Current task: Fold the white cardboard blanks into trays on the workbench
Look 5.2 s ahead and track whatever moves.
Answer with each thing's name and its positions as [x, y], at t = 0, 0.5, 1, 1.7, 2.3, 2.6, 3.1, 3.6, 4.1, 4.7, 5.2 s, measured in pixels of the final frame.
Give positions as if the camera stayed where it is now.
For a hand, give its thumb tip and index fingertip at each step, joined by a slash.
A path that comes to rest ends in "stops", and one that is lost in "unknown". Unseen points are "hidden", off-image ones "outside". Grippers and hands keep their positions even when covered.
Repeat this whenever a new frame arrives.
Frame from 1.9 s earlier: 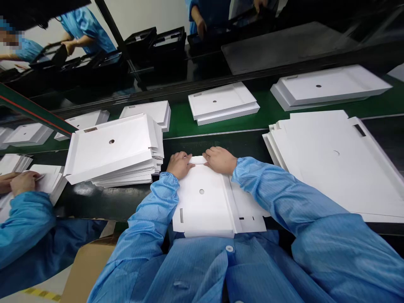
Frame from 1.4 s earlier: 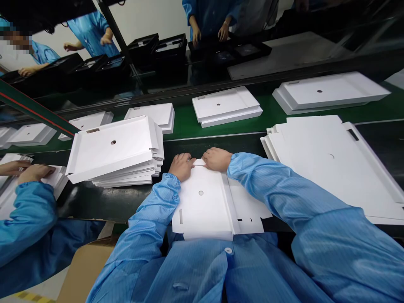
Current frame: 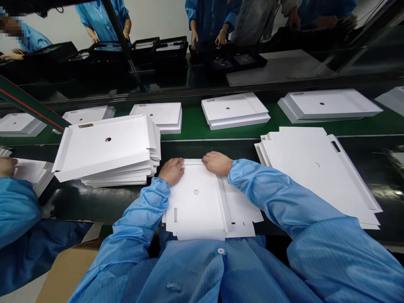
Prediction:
white cardboard tray blank with round hole: [196, 195] [196, 196] [196, 196] [200, 196] [204, 198] [204, 198] [202, 198] [201, 196] [202, 196] [202, 198] [212, 179]
left hand: [183, 168]/[185, 160] [183, 168]/[185, 162] [181, 166]/[184, 164] [186, 163]/[190, 158] [189, 165]/[190, 163] [186, 163]/[188, 161] [183, 163]/[187, 162] [182, 162]/[185, 162] [184, 163]/[187, 161] [184, 165]/[189, 164] [186, 177]/[187, 175]
right hand: [205, 162]/[205, 163] [205, 163]/[205, 164] [205, 163]/[205, 163] [207, 165]/[205, 163] [215, 167]/[215, 166] [217, 165]/[216, 165] [215, 164]/[212, 163] [218, 164]/[219, 164] [208, 169]/[205, 159] [201, 166]/[203, 166] [228, 150]/[229, 153]

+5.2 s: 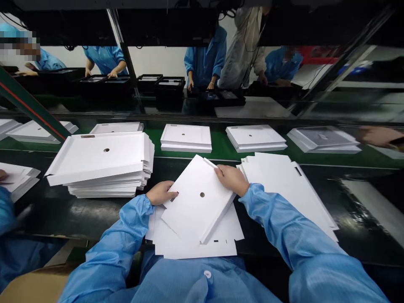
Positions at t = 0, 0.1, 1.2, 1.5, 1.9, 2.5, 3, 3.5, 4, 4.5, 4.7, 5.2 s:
white cardboard tray blank with round hole: [201, 196] [200, 199] [190, 213] [193, 218] [195, 221] [195, 224] [195, 222] [193, 220] [193, 218] [193, 219] stops
left hand: [177, 192]/[177, 190] [175, 192]/[176, 190] [172, 192]/[176, 194] [179, 209]/[177, 206] [188, 212]/[185, 206] [190, 205]/[191, 205] [187, 201]/[190, 200] [190, 200]/[190, 193] [189, 196]/[190, 191] [191, 197]/[192, 192] stops
right hand: [216, 170]/[217, 173] [217, 173]/[219, 176] [213, 194]/[214, 192] [216, 197]/[212, 198] [210, 211]/[205, 203] [203, 201]/[202, 203] [203, 197]/[200, 200] [202, 194]/[199, 194] [203, 194]/[199, 191] [198, 199]/[199, 193] stops

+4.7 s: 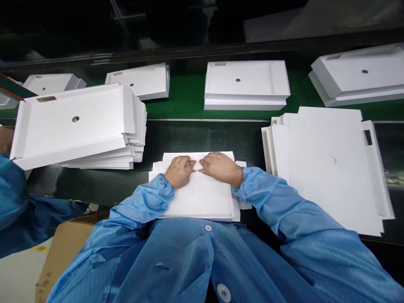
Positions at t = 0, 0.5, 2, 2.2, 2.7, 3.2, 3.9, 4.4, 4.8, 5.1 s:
left hand: [194, 168]/[195, 163] [195, 168]/[195, 163] [171, 170]/[172, 158] [171, 170]/[172, 160] [164, 175]/[169, 166] [165, 176]/[169, 166] [168, 175]/[168, 166] [168, 174]/[169, 167] [167, 175]/[169, 168] [167, 176]/[169, 172]
right hand: [199, 170]/[203, 164] [200, 169]/[203, 164] [188, 172]/[186, 160] [177, 172]/[175, 162] [175, 174]/[174, 163] [175, 174]/[174, 165] [171, 175]/[176, 167] [171, 175]/[176, 168] [172, 175]/[176, 168] [180, 174]/[180, 167]

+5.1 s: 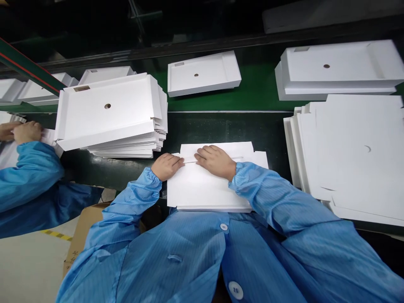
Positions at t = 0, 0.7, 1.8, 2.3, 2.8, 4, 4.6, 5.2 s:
white cardboard tray blank with round hole: [206, 182] [211, 182] [209, 179] [212, 177] [227, 166] [210, 174] [208, 182] [207, 179]
left hand: [183, 165]/[184, 162] [184, 159]/[183, 159] [183, 155]/[184, 155] [180, 154]/[183, 156] [184, 154]/[179, 138] [194, 145]/[195, 137] [197, 161]/[197, 153] [198, 154]/[203, 152]
right hand: [196, 162]/[195, 156] [203, 161]/[206, 161] [240, 160]/[241, 160] [246, 157]/[247, 161] [283, 168]/[279, 172] [229, 145]/[228, 137] [221, 158]/[219, 152] [217, 151]/[215, 152]

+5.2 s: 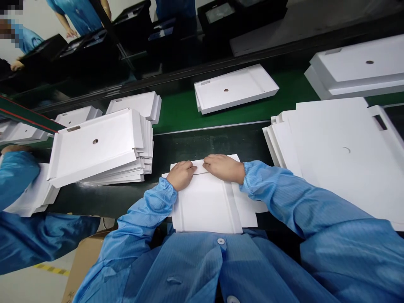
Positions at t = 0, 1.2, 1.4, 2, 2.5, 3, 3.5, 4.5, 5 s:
white cardboard tray blank with round hole: [203, 197] [202, 195] [202, 194] [203, 194] [205, 193] [203, 193] [203, 193] [212, 193] [109, 126]
left hand: [191, 172]/[196, 169] [190, 165]/[192, 159] [189, 163]/[191, 159] [190, 162]/[192, 157] [193, 161]/[194, 156] [190, 162]/[191, 158] [187, 162]/[189, 159] [187, 162]/[192, 153] [36, 155]/[31, 146]
right hand: [208, 168]/[208, 168] [204, 164]/[205, 158] [205, 162]/[205, 160] [198, 163]/[200, 157] [200, 164]/[204, 159] [203, 160]/[201, 156] [206, 160]/[201, 155] [215, 158]/[207, 153] [223, 160]/[222, 152]

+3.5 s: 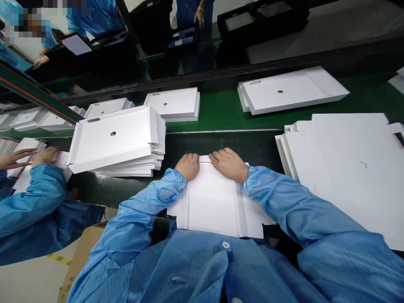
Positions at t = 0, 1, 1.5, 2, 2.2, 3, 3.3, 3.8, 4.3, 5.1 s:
white cardboard tray blank with round hole: [209, 194] [219, 195] [124, 120] [113, 137] [111, 137] [113, 132] stops
white cardboard tray blank: [255, 215] [255, 215] [255, 215] [255, 215] [255, 215] [255, 215] [217, 187] [217, 191] [215, 195] [217, 193]
left hand: [196, 162]/[197, 159] [197, 161]/[202, 154] [62, 140]/[57, 131] [112, 162]/[101, 144] [136, 161]/[131, 145] [198, 168]/[194, 154] [197, 169]/[195, 157] [191, 169]/[196, 168] [204, 185]/[201, 175] [198, 171]/[204, 166]
right hand: [215, 161]/[210, 156] [226, 160]/[218, 155] [232, 163]/[231, 155] [226, 169]/[224, 156] [225, 169]/[224, 156] [222, 165]/[224, 154] [223, 167]/[225, 156] [227, 167]/[228, 169] [218, 181]/[220, 176] [217, 169]/[215, 167]

